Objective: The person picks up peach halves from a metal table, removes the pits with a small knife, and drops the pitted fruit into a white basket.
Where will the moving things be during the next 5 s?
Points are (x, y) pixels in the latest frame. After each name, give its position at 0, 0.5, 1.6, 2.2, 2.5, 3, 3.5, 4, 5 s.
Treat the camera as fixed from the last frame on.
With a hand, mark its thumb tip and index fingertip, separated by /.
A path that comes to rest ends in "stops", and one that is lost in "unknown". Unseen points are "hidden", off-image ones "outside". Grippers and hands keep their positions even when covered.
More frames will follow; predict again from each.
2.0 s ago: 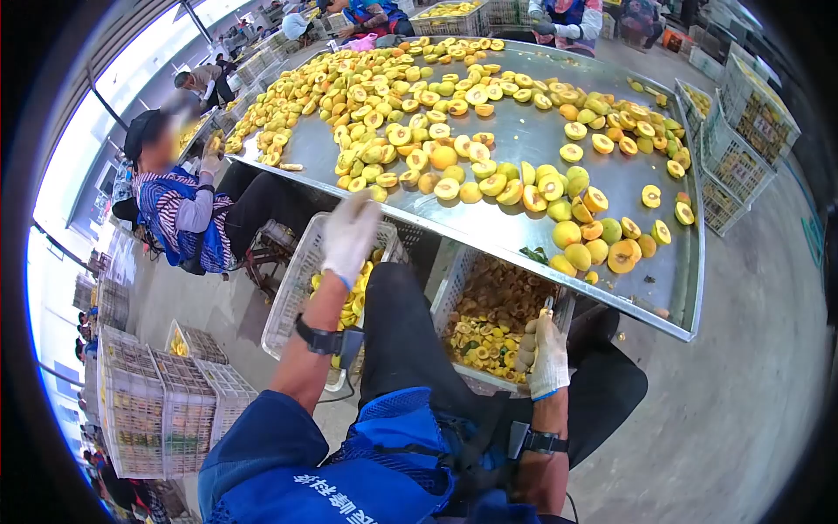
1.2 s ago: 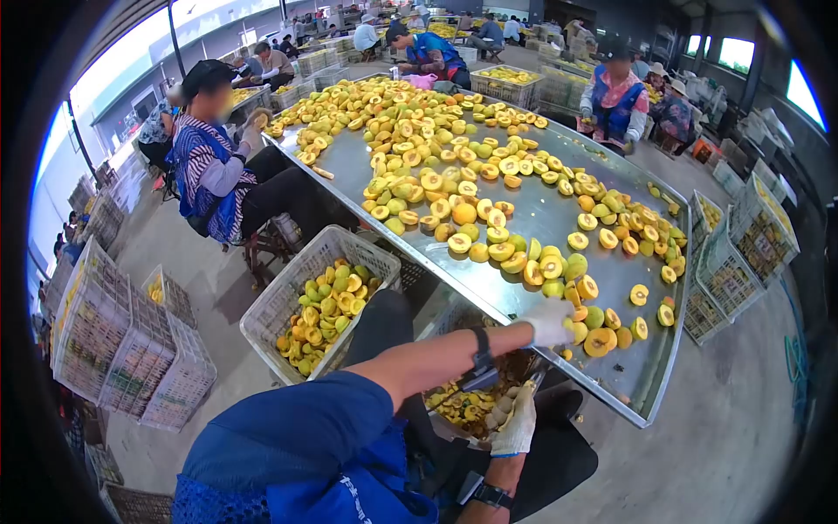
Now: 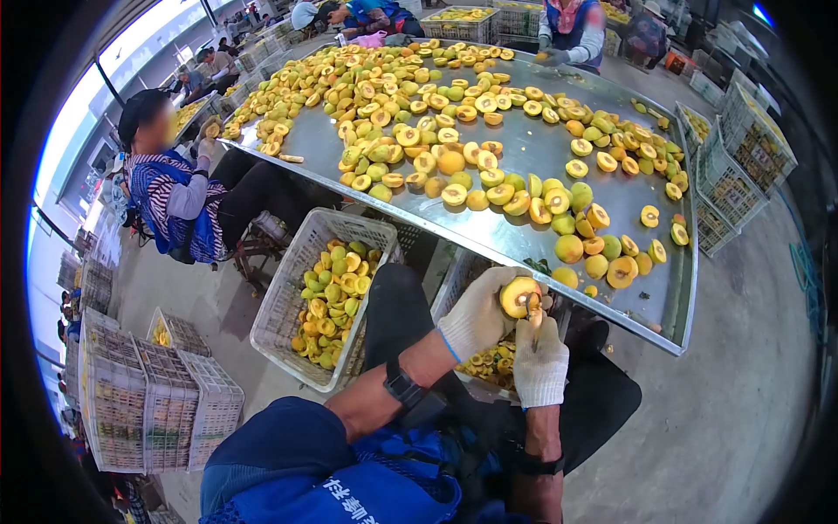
small pitting knife: (536, 309) (530, 311) (542, 318) (532, 326) (534, 322) (532, 326) (525, 325) stops
yellow peach half: (520, 297) (521, 298) (538, 304) (539, 305) (541, 299) (540, 310) (535, 312) (532, 313) (522, 306)
left hand: (520, 281)/(536, 276) (506, 267)/(531, 276) (538, 267)/(554, 291) (533, 261)/(550, 297) (529, 260)/(551, 291) (538, 258)/(555, 307) (542, 270)/(550, 308) (538, 288)/(544, 310) (509, 280)/(525, 296)
right hand: (526, 323)/(532, 326) (520, 325)/(529, 315) (534, 329)/(526, 341) (519, 335)/(516, 340) (528, 330)/(521, 331) (529, 333)/(522, 356) (531, 331)/(519, 352) (520, 337)/(510, 351) (515, 340)/(526, 343)

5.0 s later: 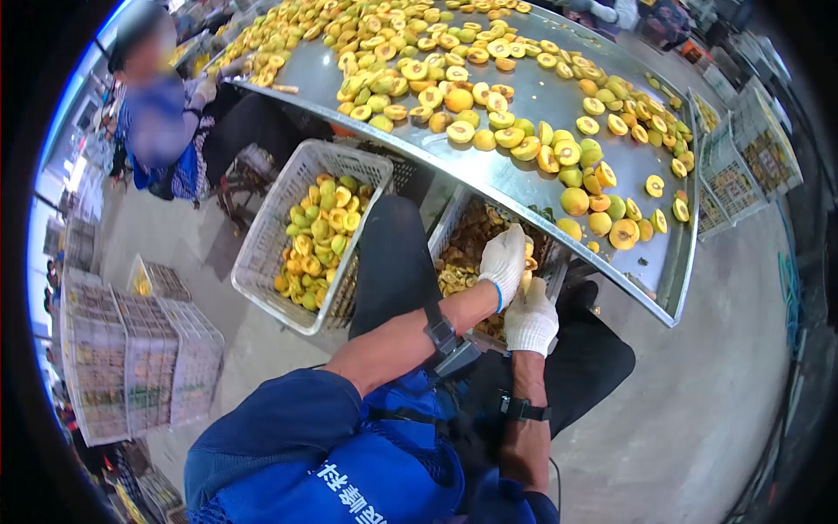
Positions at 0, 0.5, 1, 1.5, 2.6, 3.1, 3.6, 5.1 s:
small pitting knife: (528, 279) (533, 272) (527, 271) (522, 286) (572, 281) (544, 268) (537, 275) (535, 286)
yellow peach half: (528, 252) (464, 206) hidden hidden hidden hidden hidden hidden
yellow peach half: (568, 229) (568, 229) (568, 229) (568, 229) (530, 221) (532, 252) (537, 257) (557, 264)
left hand: (516, 223)/(530, 243) (448, 170)/(477, 186) (262, 191)/(261, 195) (572, 200)/(563, 200) (521, 196)/(546, 207) (527, 225)/(550, 233) (535, 220)/(552, 237) (563, 226)/(573, 260)
right hand: (516, 287)/(527, 291) (527, 279)/(530, 272) (520, 282)/(522, 274) (519, 293)/(512, 303) (568, 287)/(556, 289) (536, 283)/(534, 286) (524, 288)/(526, 284) (519, 294)/(516, 289)

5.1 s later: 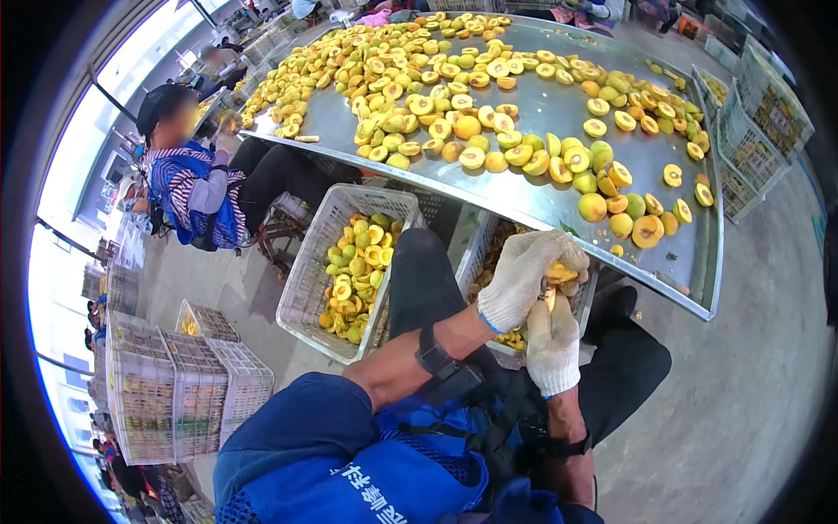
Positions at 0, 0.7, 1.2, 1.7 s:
yellow peach half: (560, 272) (555, 280) (551, 277) (398, 198)
left hand: (560, 234)/(576, 266) (567, 248)/(568, 284) (562, 242)/(568, 277) (404, 189)/(401, 181)
right hand: (533, 308)/(533, 303) (535, 304)/(528, 325) (560, 315)/(538, 335) (543, 303)/(535, 323)

